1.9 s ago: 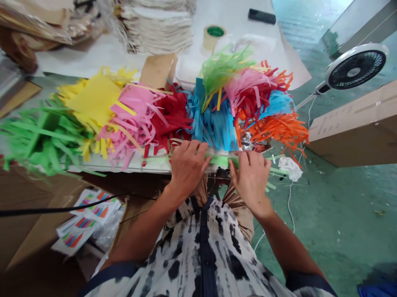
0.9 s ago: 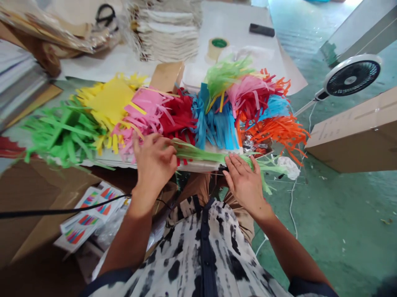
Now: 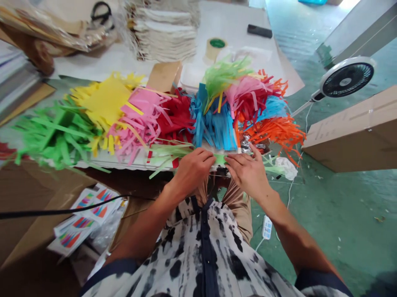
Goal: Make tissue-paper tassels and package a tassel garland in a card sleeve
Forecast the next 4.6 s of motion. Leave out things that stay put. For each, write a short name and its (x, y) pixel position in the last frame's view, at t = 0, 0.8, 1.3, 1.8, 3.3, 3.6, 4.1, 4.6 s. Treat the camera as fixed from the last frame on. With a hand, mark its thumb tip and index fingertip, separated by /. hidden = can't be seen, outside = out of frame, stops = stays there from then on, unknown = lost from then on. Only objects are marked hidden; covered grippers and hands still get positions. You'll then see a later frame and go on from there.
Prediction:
light green tissue-paper tassel: (220, 158) (220, 161) (219, 162) (222, 161) (222, 159) (221, 160) (220, 164) (219, 173)
left hand: (212, 163)/(216, 161) (213, 162)/(215, 162) (204, 157)/(201, 159) (211, 158)/(215, 155) (214, 157)/(210, 157) (207, 156)/(203, 155) (217, 171)/(219, 165) (217, 179)/(219, 175)
right hand: (227, 165)/(222, 160) (228, 165)/(225, 163) (234, 161)/(235, 163) (234, 162)/(228, 156) (229, 158)/(233, 159) (232, 158)/(236, 158) (225, 164)/(223, 163) (225, 174)/(220, 176)

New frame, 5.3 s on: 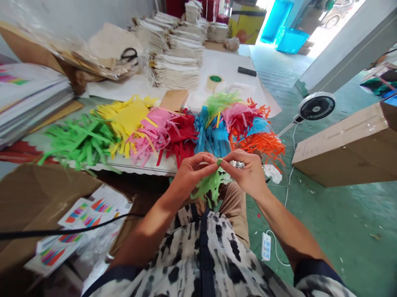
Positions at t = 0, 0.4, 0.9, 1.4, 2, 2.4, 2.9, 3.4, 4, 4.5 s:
light green tissue-paper tassel: (211, 181) (205, 176) (187, 161) (181, 155) (170, 157) (190, 171) (194, 177) (196, 175) (220, 177) hidden
left hand: (220, 166)/(216, 168) (213, 157)/(209, 160) (190, 146)/(188, 143) (181, 143)/(183, 147) (186, 152)/(187, 153) (204, 167)/(206, 168) (210, 172)/(211, 172) (212, 170)/(209, 169) (223, 176)/(219, 188) (200, 203)/(201, 185)
right hand: (220, 161)/(220, 167) (210, 155)/(209, 159) (197, 94)/(198, 97) (195, 101)/(196, 99) (192, 142)/(186, 143) (213, 164)/(210, 162) (215, 171)/(213, 168) (217, 171)/(217, 170) (235, 165)/(234, 168) unknown

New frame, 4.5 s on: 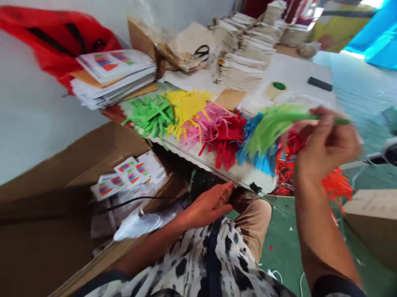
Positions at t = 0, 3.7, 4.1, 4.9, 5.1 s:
white garland string: hidden (242, 215) (245, 213) (268, 212) (271, 218)
left hand: (232, 208)/(236, 191) (254, 230)/(246, 231) (247, 252)/(246, 252) (238, 245)/(229, 243) (254, 228)/(254, 231)

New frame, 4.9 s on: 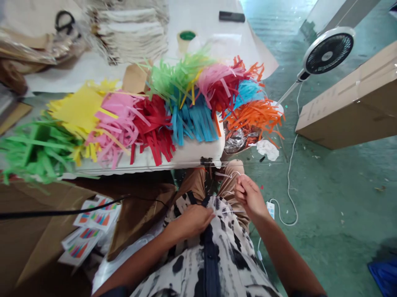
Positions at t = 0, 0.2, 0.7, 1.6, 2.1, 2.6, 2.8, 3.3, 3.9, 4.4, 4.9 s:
white garland string: (228, 175) (227, 181) (219, 165) (242, 134) (257, 163) (261, 163) (259, 168) (226, 155) (201, 158) (201, 158) (207, 149)
orange tissue-paper tassel: hidden hidden hidden hidden (267, 112) (245, 113) (228, 141) (213, 182) (189, 183) (188, 178) (190, 182)
left hand: (216, 217)/(212, 219) (214, 201)/(221, 199) (221, 159)/(223, 173) (232, 129)/(229, 126) (235, 111)/(237, 112) (214, 113)/(214, 99) (202, 119)/(203, 114) (218, 156)/(216, 150) (198, 162)/(196, 156) (194, 162)/(192, 161) (199, 155)/(199, 154)
right hand: (238, 177)/(237, 187) (226, 190)/(224, 199) (235, 181)/(227, 182) (263, 134)/(255, 142) (251, 106)/(246, 107) (255, 90)/(249, 94) (232, 120)/(229, 127) (223, 156)/(218, 152) (201, 157)/(200, 153) (199, 158)/(200, 157) (214, 149)/(206, 146)

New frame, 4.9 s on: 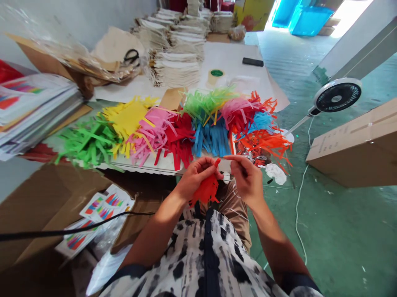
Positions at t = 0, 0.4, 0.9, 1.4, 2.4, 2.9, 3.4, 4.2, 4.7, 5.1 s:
white garland string: (225, 163) (229, 157) (230, 158) (236, 172) (255, 135) (246, 138) (262, 132) (235, 134) (232, 135) (229, 138)
orange tissue-paper tassel: (207, 187) (216, 180) (216, 182) (220, 180) (238, 172) (237, 174) (247, 170) (227, 171) (224, 171) (223, 172)
blue tissue-paper tassel: hidden hidden hidden hidden (262, 119) (252, 118) (245, 134) (225, 147) (222, 149) (219, 151)
left hand: (218, 166)/(217, 165) (225, 154)/(223, 152) (227, 159)/(224, 155) (228, 156)/(225, 160) (246, 134)/(245, 135) (248, 105)/(241, 112) (244, 129)/(238, 127) (235, 143)/(230, 141) (231, 143)/(226, 142) (230, 146)/(223, 145)
right hand: (231, 163)/(224, 159) (237, 162)/(236, 143) (234, 161)/(232, 142) (232, 162)/(228, 148) (257, 139)/(253, 142) (250, 136)/(247, 139) (266, 132)/(261, 133) (235, 139)/(233, 138) (232, 140)/(230, 141) (229, 142)/(228, 143)

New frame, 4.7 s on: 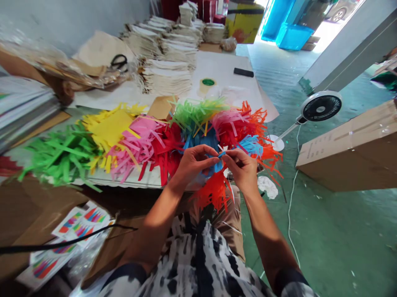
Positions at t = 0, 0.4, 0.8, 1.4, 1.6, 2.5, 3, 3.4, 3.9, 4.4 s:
white garland string: (222, 150) (219, 154) (219, 153) (218, 155) (218, 155) (217, 155) (219, 155) (222, 155) (224, 156) (230, 155)
orange tissue-paper tassel: (214, 190) (213, 191) (213, 191) (213, 191) (212, 190) (212, 193) (214, 194) (213, 196) (217, 197) (225, 195)
blue tissue-paper tassel: (212, 165) (208, 168) (206, 167) (208, 164) (208, 165) (210, 166) (210, 167) (212, 169) (215, 169) (221, 170)
left hand: (221, 160)/(216, 157) (220, 164)/(213, 161) (213, 156)/(208, 156) (209, 150)/(210, 153) (206, 148)/(207, 151) (209, 149)/(208, 151) (213, 151)/(211, 153) (217, 154)/(215, 155) (220, 153)/(213, 157) (234, 168)/(233, 165)
right hand: (223, 156)/(221, 157) (219, 157)/(218, 158) (222, 156)/(220, 159) (223, 157)/(222, 161) (222, 157)/(220, 160) (221, 157)/(219, 161) (222, 156)/(220, 161) (223, 159)/(221, 162) (226, 160)/(226, 162) (237, 156)/(234, 159)

